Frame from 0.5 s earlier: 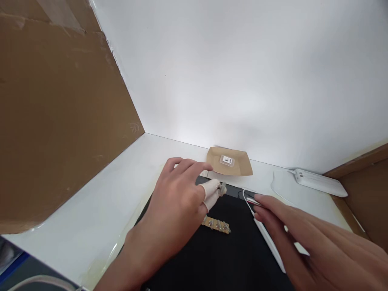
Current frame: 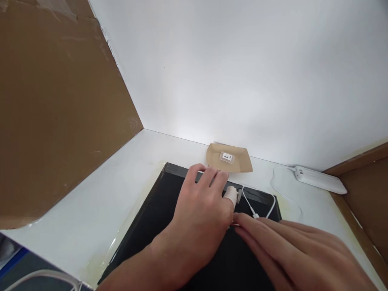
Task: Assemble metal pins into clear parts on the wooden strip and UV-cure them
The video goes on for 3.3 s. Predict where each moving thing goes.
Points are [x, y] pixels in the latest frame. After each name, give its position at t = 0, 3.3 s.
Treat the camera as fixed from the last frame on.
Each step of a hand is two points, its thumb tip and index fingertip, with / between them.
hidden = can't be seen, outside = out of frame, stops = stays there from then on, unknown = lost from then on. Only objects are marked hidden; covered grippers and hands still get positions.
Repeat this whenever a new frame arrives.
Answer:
clear nail tip on a small metal pin stand: [238, 196] [216, 194]
left hand: [221, 194]/[224, 200] [217, 197]/[218, 193]

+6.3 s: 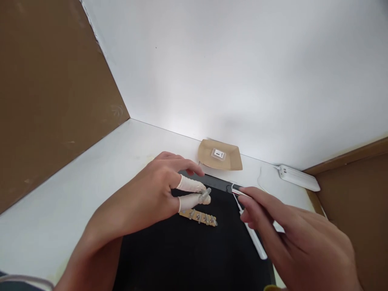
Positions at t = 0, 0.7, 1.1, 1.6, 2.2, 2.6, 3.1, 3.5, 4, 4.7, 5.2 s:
clear nail tip on a small metal pin stand: [206, 196] [208, 202] [222, 233] outside outside [184, 290] [185, 285] stops
small white stick: [238, 192] [236, 212] outside outside outside [218, 286] [198, 289] [206, 274] [206, 278] [197, 282] outside
left hand: [200, 195]/[207, 194] [202, 201]/[210, 197] [217, 236]/[225, 230] outside outside outside/[185, 287] [182, 285]/[184, 278] [182, 285]/[185, 282] [182, 285]/[184, 280] [181, 280]/[184, 271] [183, 282]/[185, 274]
right hand: [249, 211]/[231, 206] [258, 235]/[239, 223] unknown

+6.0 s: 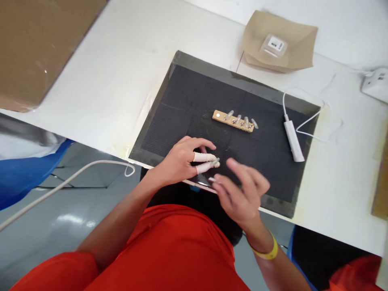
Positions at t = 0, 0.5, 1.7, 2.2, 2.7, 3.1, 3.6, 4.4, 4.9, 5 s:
clear nail tip on a small metal pin stand: [216, 162] [217, 163] [213, 157] [214, 158] [213, 156] [209, 147] [208, 147] [213, 153] stops
small white stick: [213, 179] [235, 159] [242, 158] [213, 172] [220, 164] [203, 167] [195, 170] [250, 143] [230, 146] [251, 141]
left hand: [214, 161]/[215, 159] [213, 160]/[213, 158] [212, 159]/[215, 156] [212, 158]/[216, 157] [212, 156]/[215, 155] [204, 147]/[207, 144] [205, 146]/[206, 143] [210, 153]/[211, 149] stops
right hand: [221, 174]/[219, 170] [235, 161]/[235, 159] [238, 163]/[235, 160] [220, 167]/[217, 165] [225, 167]/[222, 163] [212, 165]/[210, 162] [206, 166]/[203, 163] [245, 152]/[243, 146] [234, 150]/[231, 145] [245, 149]/[242, 142]

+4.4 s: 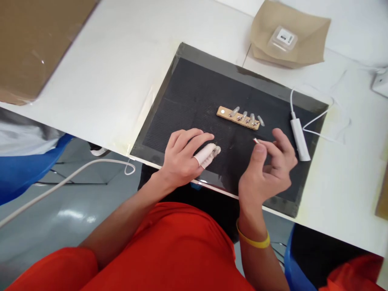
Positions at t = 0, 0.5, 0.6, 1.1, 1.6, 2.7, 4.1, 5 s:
small white stick: [256, 141] [235, 144] [257, 139] [236, 144] [208, 162] [249, 134] [216, 163] [244, 144]
right hand: [251, 150]/[248, 143] [239, 148]/[236, 142] [250, 146]/[248, 140] [236, 149]/[234, 144] [220, 158]/[217, 154] [247, 143]/[242, 136] [219, 166]/[215, 161] [243, 150]/[240, 144]

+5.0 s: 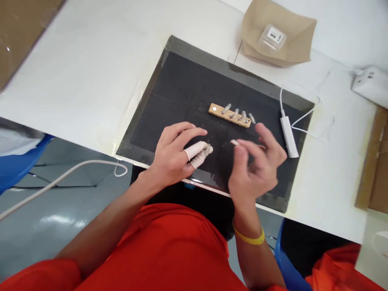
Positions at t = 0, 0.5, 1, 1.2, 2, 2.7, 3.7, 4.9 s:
small white stick: [235, 142] [209, 151] [221, 153] [255, 147] [206, 172] [236, 149] [209, 168] [207, 171]
left hand: [204, 148]/[206, 147] [205, 151]/[207, 149] [203, 145]/[205, 145] [204, 146]/[204, 146] [205, 151]/[206, 151] [205, 151]/[207, 147] [205, 152]/[207, 152] [206, 154]/[210, 155]
right hand: [234, 148]/[231, 142] [219, 149]/[217, 145] [229, 156]/[226, 150] [250, 157]/[246, 149] [213, 169]/[211, 168] [236, 154]/[231, 151] [221, 161]/[217, 159] [224, 164]/[217, 162]

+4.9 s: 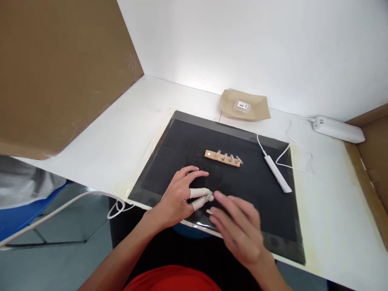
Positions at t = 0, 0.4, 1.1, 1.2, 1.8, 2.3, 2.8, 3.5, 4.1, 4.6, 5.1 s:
clear nail tip on a small metal pin stand: [210, 196] [211, 196] [211, 196] [211, 195] [223, 193] [225, 205] [214, 181] [210, 153] stops
small white stick: [209, 211] [234, 188] [237, 189] [238, 190] [233, 191] [251, 194] [221, 212] [233, 200] [235, 193] stops
left hand: [207, 193]/[212, 194] [208, 194]/[212, 194] [208, 193]/[211, 194] [208, 193]/[210, 193] [219, 190]/[223, 190] [221, 202]/[225, 201] [212, 180]/[214, 178] [208, 153]/[210, 152] [209, 153]/[211, 151] [208, 152]/[211, 151] [207, 151]/[209, 151]
right hand: [224, 203]/[217, 201] [235, 192]/[231, 191] [239, 190]/[239, 190] [241, 191]/[242, 191] [241, 191]/[239, 189] [246, 202]/[247, 203] [228, 213]/[226, 212] [240, 204]/[233, 198] [240, 196]/[237, 191] [241, 197]/[237, 192] [275, 179]/[284, 170]

